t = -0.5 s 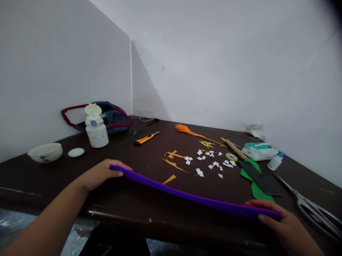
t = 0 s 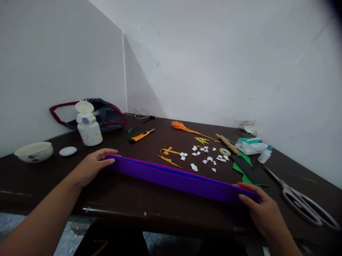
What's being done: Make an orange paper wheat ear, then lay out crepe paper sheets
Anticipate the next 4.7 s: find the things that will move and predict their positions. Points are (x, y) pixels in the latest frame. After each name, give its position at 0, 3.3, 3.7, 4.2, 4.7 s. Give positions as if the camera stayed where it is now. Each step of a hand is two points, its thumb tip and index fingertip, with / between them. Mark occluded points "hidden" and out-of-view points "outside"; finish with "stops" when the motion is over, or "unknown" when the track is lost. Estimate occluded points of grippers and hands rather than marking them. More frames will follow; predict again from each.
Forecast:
purple crepe paper strip: (179, 183) (168, 184) (186, 194) (208, 163) (193, 189)
blue crepe paper strip: (179, 174) (225, 177) hidden hidden hidden
magenta crepe paper strip: (179, 171) (257, 159) hidden hidden hidden
left hand: (118, 160)/(118, 152) (172, 178)/(171, 184) (179, 209)/(176, 217) (215, 184)/(216, 182) (185, 167)/(185, 162)

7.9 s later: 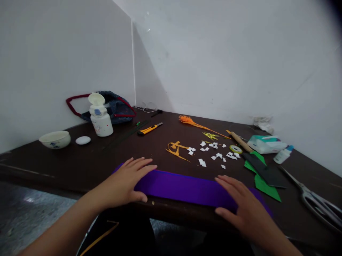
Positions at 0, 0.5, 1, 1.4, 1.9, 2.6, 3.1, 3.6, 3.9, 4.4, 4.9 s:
purple crepe paper strip: (184, 188) (183, 186) (181, 184) (178, 185) (184, 184) (183, 185) (182, 186) (182, 182) (182, 178) stops
blue crepe paper strip: (186, 177) (183, 185) (179, 193) (179, 193) (179, 193) (179, 193) (179, 193) (179, 193) (179, 193) (182, 191) (181, 187)
left hand: (143, 195)/(154, 167) (148, 190)/(160, 172) (149, 189)/(161, 172) (177, 210)/(178, 176) (160, 208)/(165, 172) (137, 188)/(140, 163) (158, 195)/(163, 183) (164, 189)/(165, 180) (161, 176)/(164, 176) (156, 176)/(172, 170) (165, 190)/(164, 185)
right hand: (220, 205)/(218, 180) (205, 201)/(201, 178) (199, 198)/(196, 179) (172, 216)/(178, 175) (213, 218)/(217, 180) (237, 212)/(240, 186) (211, 202)/(207, 193) (204, 192)/(199, 186) (209, 192)/(203, 185) (201, 197)/(197, 194) (204, 191)/(197, 185)

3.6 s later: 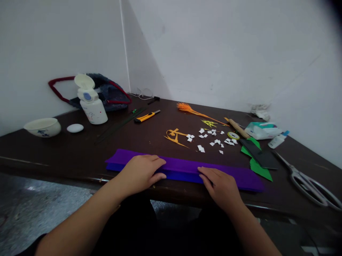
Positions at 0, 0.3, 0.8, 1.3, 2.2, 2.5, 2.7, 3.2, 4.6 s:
purple crepe paper strip: (182, 166) (183, 162) (183, 163) (182, 163) (182, 161) (182, 161) (183, 161) (183, 161) (189, 178)
blue crepe paper strip: (182, 177) (182, 177) (183, 174) (182, 171) (182, 166) (182, 166) (183, 166) (183, 166) hidden
magenta crepe paper strip: hidden hidden hidden (182, 175) (182, 175) (182, 175) (182, 173) (182, 172) (178, 188)
left hand: (164, 173)/(165, 165) (161, 162)/(164, 162) (156, 161)/(171, 156) (165, 174)/(164, 170) (160, 160)/(161, 162) (157, 163)/(161, 166) (162, 168)/(163, 169) (162, 170)/(163, 169) (131, 183)/(149, 176)
right hand: (203, 175)/(198, 169) (208, 175)/(203, 168) (201, 180)/(196, 177) (203, 174)/(197, 169) (198, 180)/(193, 176) (198, 178)/(194, 177) (198, 176)/(194, 176) (198, 174)/(196, 177) (253, 205)/(240, 196)

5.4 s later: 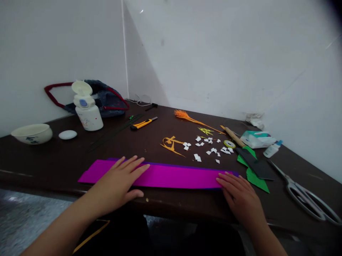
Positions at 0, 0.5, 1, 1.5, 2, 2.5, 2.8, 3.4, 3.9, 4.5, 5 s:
purple crepe paper strip: (179, 166) (179, 166) (179, 166) (179, 166) (179, 166) (179, 166) (179, 166) (185, 183) (175, 178) (173, 179) (174, 182)
blue crepe paper strip: hidden hidden hidden hidden hidden (180, 194) (180, 194) (180, 194) (169, 188) (172, 197) (176, 203)
left hand: (141, 191)/(149, 166) (155, 187)/(163, 167) (142, 190)/(155, 170) (161, 196)/(170, 175) (164, 191)/(168, 172) (163, 182)/(167, 174) (164, 185)/(167, 173) (155, 176)/(164, 168) (159, 173)/(166, 171) (156, 174)/(166, 167) (161, 178)/(169, 169)
right hand: (224, 187)/(216, 180) (225, 191)/(222, 177) (243, 198)/(231, 187) (244, 188)/(235, 178) (241, 189)/(235, 176) (247, 200)/(239, 180) (245, 192)/(246, 175) (245, 191)/(244, 184) (185, 215)/(180, 198) (186, 211)/(185, 197) (216, 217)/(203, 212)

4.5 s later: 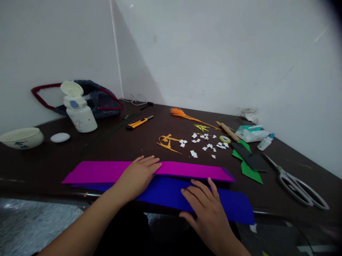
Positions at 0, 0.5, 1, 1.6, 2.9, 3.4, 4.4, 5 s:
purple crepe paper strip: (168, 176) (170, 179) (167, 174) (165, 175) (225, 178) (222, 176) hidden (246, 211)
blue crepe paper strip: (168, 193) (173, 200) (169, 193) (165, 191) (163, 202) stops
magenta crepe paper strip: (163, 169) (166, 170) (164, 167) (162, 167) (162, 182) (161, 183) (169, 208) (167, 186)
left hand: (153, 172)/(163, 165) (158, 176)/(165, 166) (158, 171)/(163, 166) (155, 174)/(160, 169) (152, 190)/(157, 170) (151, 181)/(153, 174) (95, 181)/(90, 187) (145, 213)/(150, 171)
right hand: (183, 206)/(181, 192) (212, 209)/(199, 206) (201, 206)/(187, 194) (192, 203)/(188, 187) (197, 189)/(192, 168) (196, 186)/(190, 168) (251, 207)/(243, 204) (181, 215)/(185, 176)

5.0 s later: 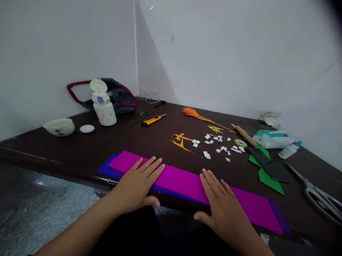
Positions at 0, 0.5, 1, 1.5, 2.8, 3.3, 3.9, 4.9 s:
purple crepe paper strip: (279, 215) (299, 232) (232, 211) (184, 195) (182, 190) stops
magenta crepe paper strip: (182, 182) (182, 183) (187, 182) (186, 178) (187, 177) (186, 175) (185, 168) (185, 167)
left hand: (161, 204)/(165, 166) (149, 192)/(152, 160) (129, 169)/(129, 150) (122, 154)/(126, 149) (142, 174)/(146, 159) (155, 172)/(162, 166) (158, 159)/(164, 158) (168, 187)/(168, 174)
right hand: (194, 212)/(200, 175) (216, 213)/(221, 182) (250, 210)/(252, 186) (259, 195)/(259, 182) (226, 197)/(226, 180) (225, 197)/(227, 180) (213, 188)/(210, 173) (215, 181)/(211, 172)

